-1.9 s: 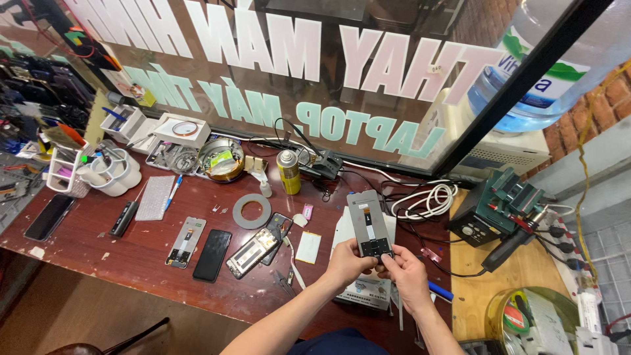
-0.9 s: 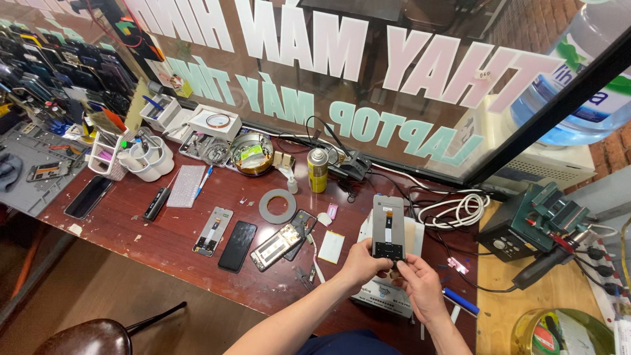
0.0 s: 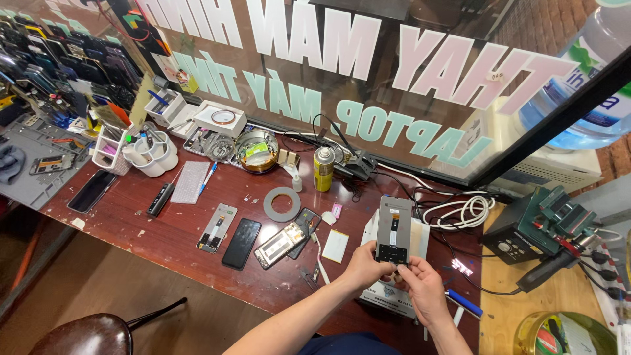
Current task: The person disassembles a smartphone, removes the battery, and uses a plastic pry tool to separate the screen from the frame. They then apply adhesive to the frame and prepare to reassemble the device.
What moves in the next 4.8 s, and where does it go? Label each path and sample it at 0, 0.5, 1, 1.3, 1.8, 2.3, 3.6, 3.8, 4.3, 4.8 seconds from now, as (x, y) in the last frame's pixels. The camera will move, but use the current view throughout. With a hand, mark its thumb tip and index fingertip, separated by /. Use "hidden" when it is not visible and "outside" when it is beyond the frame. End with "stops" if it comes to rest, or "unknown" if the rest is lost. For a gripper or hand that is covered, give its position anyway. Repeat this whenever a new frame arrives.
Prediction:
gray-backed phone screen assembly: (394, 230) (393, 233) (389, 238) (334, 214) (337, 236) stops
phone mid-frame: (280, 245) (280, 245) (280, 245) (280, 245) (280, 245) (280, 245) (388, 246) (390, 247) (409, 241) (425, 249)
left hand: (394, 267)/(391, 254) (391, 272)/(389, 258) (386, 270)/(387, 262) (327, 233)/(329, 231) (334, 250)/(335, 248) (321, 245)/(314, 235) (371, 227)/(392, 236) (372, 229)/(392, 237) (381, 253)/(391, 261) (396, 264)/(407, 266)
right hand: (402, 267)/(399, 260) (400, 270)/(397, 264) (397, 273)/(393, 269) (409, 275)/(404, 268) (409, 280)/(404, 275) (404, 274)/(399, 270) (402, 269)/(400, 264) (403, 271)/(402, 266) (418, 262)/(418, 256) (424, 271)/(417, 258)

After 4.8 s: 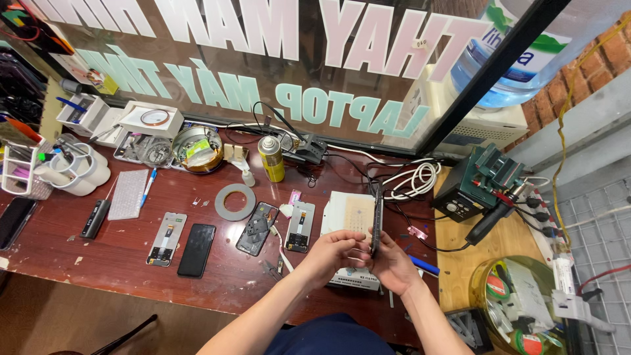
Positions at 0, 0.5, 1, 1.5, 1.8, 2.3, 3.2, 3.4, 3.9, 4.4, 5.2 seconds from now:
phone mid-frame: (377, 221) (387, 222) (366, 229) (357, 229) (357, 229) (383, 211) (354, 229) (353, 230) (351, 227) (352, 229) (360, 235)
left hand: (353, 241)/(363, 240) (383, 267)/(384, 255) (349, 232)/(352, 229) (347, 230)/(348, 230) (347, 230)/(350, 228) (339, 236)/(340, 236) (336, 239)/(338, 233) (337, 241)/(338, 235) (328, 254)/(341, 221) (331, 252)/(342, 219) (337, 254)/(341, 247)
right hand: (380, 242)/(372, 231) (383, 244)/(367, 235) (373, 251)/(358, 245) (387, 242)/(372, 242) (382, 247)/(372, 242) (401, 234)/(397, 227) (363, 256)/(364, 254) (363, 258)/(363, 251) (350, 244)/(359, 225) (358, 244)/(370, 222) (409, 258)/(410, 257)

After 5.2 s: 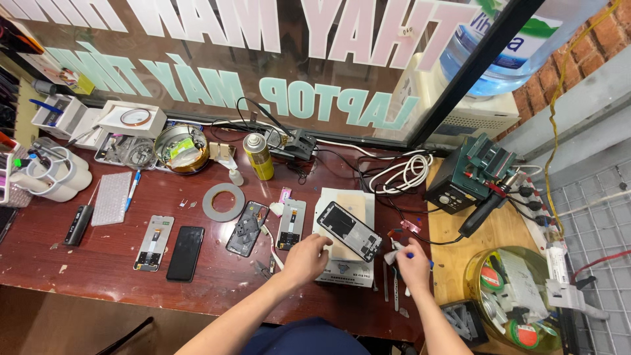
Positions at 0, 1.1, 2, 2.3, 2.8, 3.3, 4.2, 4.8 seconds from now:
crumpled white cloth: (391, 256) (374, 242) (363, 238) (360, 236) (369, 233) (403, 234) stops
left hand: (326, 251)/(330, 243) (340, 236)/(347, 220) (336, 244)/(338, 240) (335, 243)/(337, 238) (337, 241)/(339, 238) (319, 215)/(320, 211) (303, 237)/(303, 237) (328, 260)/(335, 234)
right hand: (401, 251)/(402, 250) (377, 231)/(382, 229) (365, 230)/(358, 223) (362, 232)/(355, 223) (373, 228)/(372, 218) (400, 259)/(403, 255) (388, 272)/(395, 263) (387, 270)/(392, 268)

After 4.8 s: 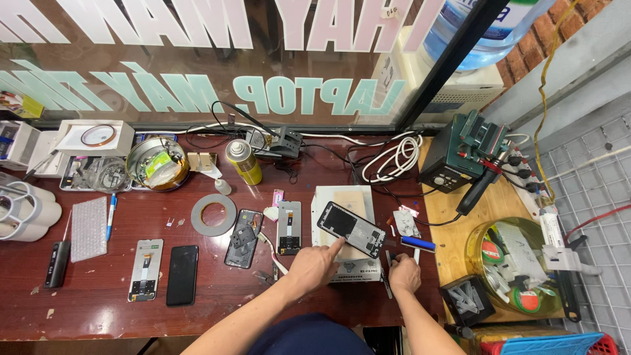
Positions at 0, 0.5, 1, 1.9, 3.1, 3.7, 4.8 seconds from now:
left hand: (336, 265)/(340, 238) (342, 263)/(344, 237) (338, 262)/(343, 237) (343, 265)/(346, 238) (339, 244)/(335, 233) stops
right hand: (393, 261)/(397, 258) (395, 262)/(399, 254) (395, 267)/(395, 250) (399, 268)/(399, 255) (350, 222)/(354, 222) (350, 222)/(353, 224) (357, 225)/(361, 219)

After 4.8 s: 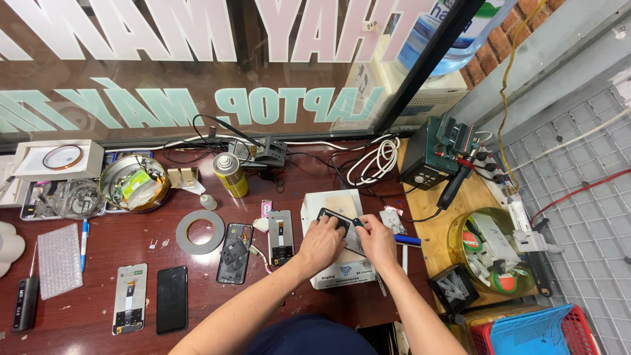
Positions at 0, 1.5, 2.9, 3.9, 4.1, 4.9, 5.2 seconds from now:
left hand: (344, 244)/(339, 238) (346, 226)/(348, 221) (346, 226)/(349, 222) (345, 225)/(348, 218) (347, 225)/(348, 219) (344, 227)/(347, 224) (345, 221)/(345, 218)

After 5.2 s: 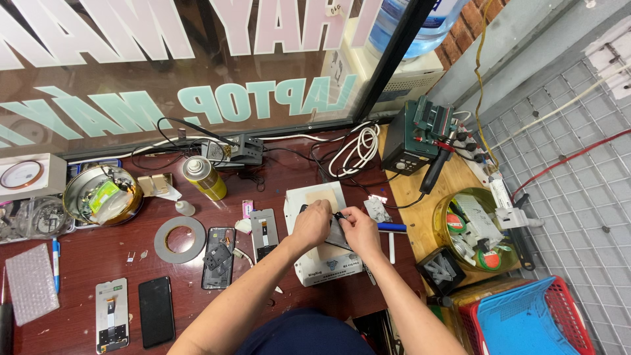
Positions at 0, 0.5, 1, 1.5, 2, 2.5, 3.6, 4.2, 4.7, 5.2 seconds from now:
small blue pry blade: (338, 215) (343, 213) (343, 215) (345, 214) (345, 215) hidden (342, 223) (396, 250) (387, 238) (375, 221)
left hand: (326, 216)/(326, 213) (326, 219)/(329, 220) (330, 212)/(328, 208) (329, 223)/(331, 220) (328, 204)/(327, 202) (301, 239)/(310, 232) (318, 262)/(325, 232) (276, 282)/(277, 275) (248, 297)/(248, 289) (240, 297)/(241, 292)
right hand: (341, 220)/(343, 213) (344, 217)/(347, 212) (344, 220)/(347, 214) (346, 218)/(348, 213) (346, 220)/(348, 214) (350, 230)/(336, 214) (343, 230)/(347, 213) (394, 254)/(397, 251) (384, 249)/(387, 244) (372, 225)/(371, 216)

